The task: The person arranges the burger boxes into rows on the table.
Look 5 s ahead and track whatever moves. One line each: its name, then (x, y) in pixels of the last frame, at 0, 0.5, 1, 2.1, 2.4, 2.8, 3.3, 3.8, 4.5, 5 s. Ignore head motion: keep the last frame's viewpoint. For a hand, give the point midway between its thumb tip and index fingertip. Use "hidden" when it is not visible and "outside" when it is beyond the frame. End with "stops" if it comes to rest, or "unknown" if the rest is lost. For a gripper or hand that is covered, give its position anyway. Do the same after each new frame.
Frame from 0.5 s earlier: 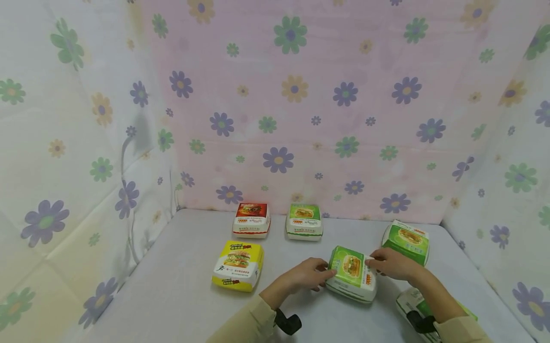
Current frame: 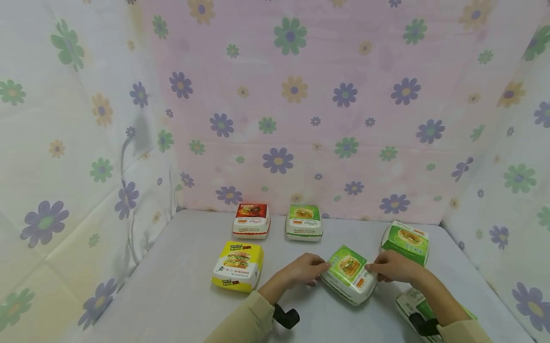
green and white burger box: (349, 275) (349, 275) (350, 274) (348, 273) (346, 272) (345, 272) (325, 268) (312, 268) (306, 269) (305, 269)
left hand: (323, 266) (323, 259) (320, 262) (321, 262) (322, 262) (321, 261) (303, 256) (290, 256) (284, 257) (281, 257)
right hand: (364, 269) (366, 271) (359, 254) (358, 270) (358, 274) (353, 272) (334, 270) (321, 269) stops

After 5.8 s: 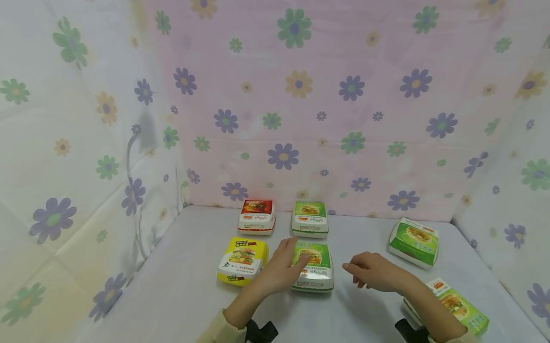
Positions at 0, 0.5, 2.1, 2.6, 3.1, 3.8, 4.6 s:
green and white burger box: (414, 242) (414, 242) (414, 242) (413, 243) (399, 237) (376, 244) (376, 244)
left hand: (298, 246) (330, 238) (382, 233) (386, 239) (372, 234) (351, 242) (351, 243)
right hand: (340, 272) (370, 259) (429, 235) (418, 239) (404, 232) (382, 237) (383, 235)

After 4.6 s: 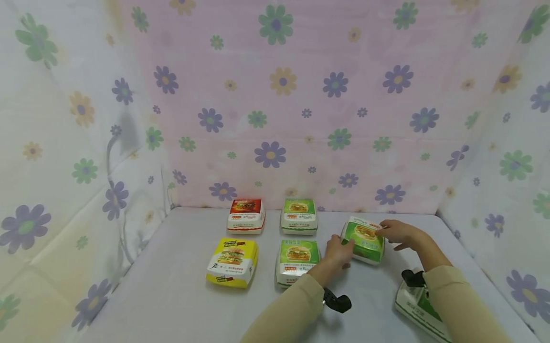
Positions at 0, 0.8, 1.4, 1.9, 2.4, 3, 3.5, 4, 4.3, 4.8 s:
right hand: (372, 229) (377, 228) (373, 238) (377, 236) (370, 226) (376, 239) (376, 236) (373, 250) (372, 251) (370, 246)

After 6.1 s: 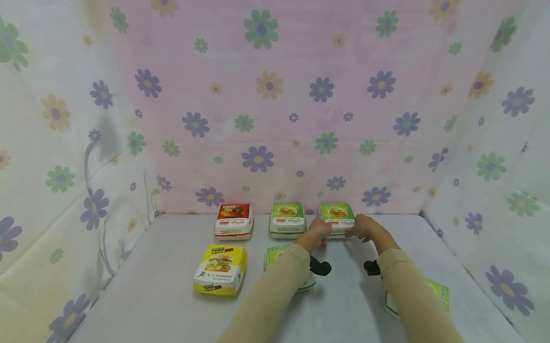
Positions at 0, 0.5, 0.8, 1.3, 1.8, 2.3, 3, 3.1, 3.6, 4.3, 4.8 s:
green and white burger box: (418, 303) (418, 303) (418, 303) (418, 303) (418, 303) (414, 300) (413, 300) (412, 298) (384, 279) (356, 261) (353, 261)
left hand: (323, 222) (326, 226) (331, 230) (353, 260) (373, 288) (386, 294) (384, 295) (383, 294) (359, 277) (336, 266) (336, 274)
right hand: (345, 232) (355, 226) (363, 228) (392, 245) (424, 276) (423, 285) (420, 287) (418, 285) (390, 267) (357, 245) (358, 242)

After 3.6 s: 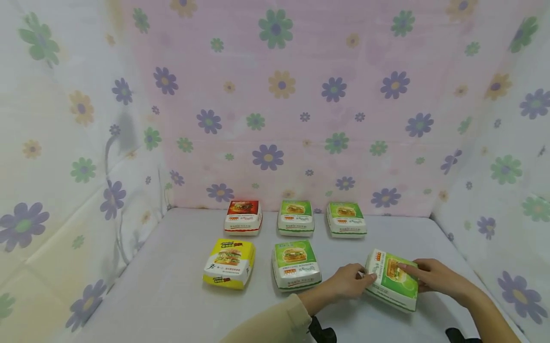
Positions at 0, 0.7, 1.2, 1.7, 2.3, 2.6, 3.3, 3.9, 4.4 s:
green and white burger box: (392, 279) (364, 260) stops
left hand: (366, 276) (343, 265) (343, 272) (345, 243) (343, 248) (340, 255) (339, 263) (341, 266) (337, 260)
right hand: (398, 268) (364, 245) (366, 242) (380, 261) (373, 261) (373, 255) (375, 248) (370, 253) (379, 243)

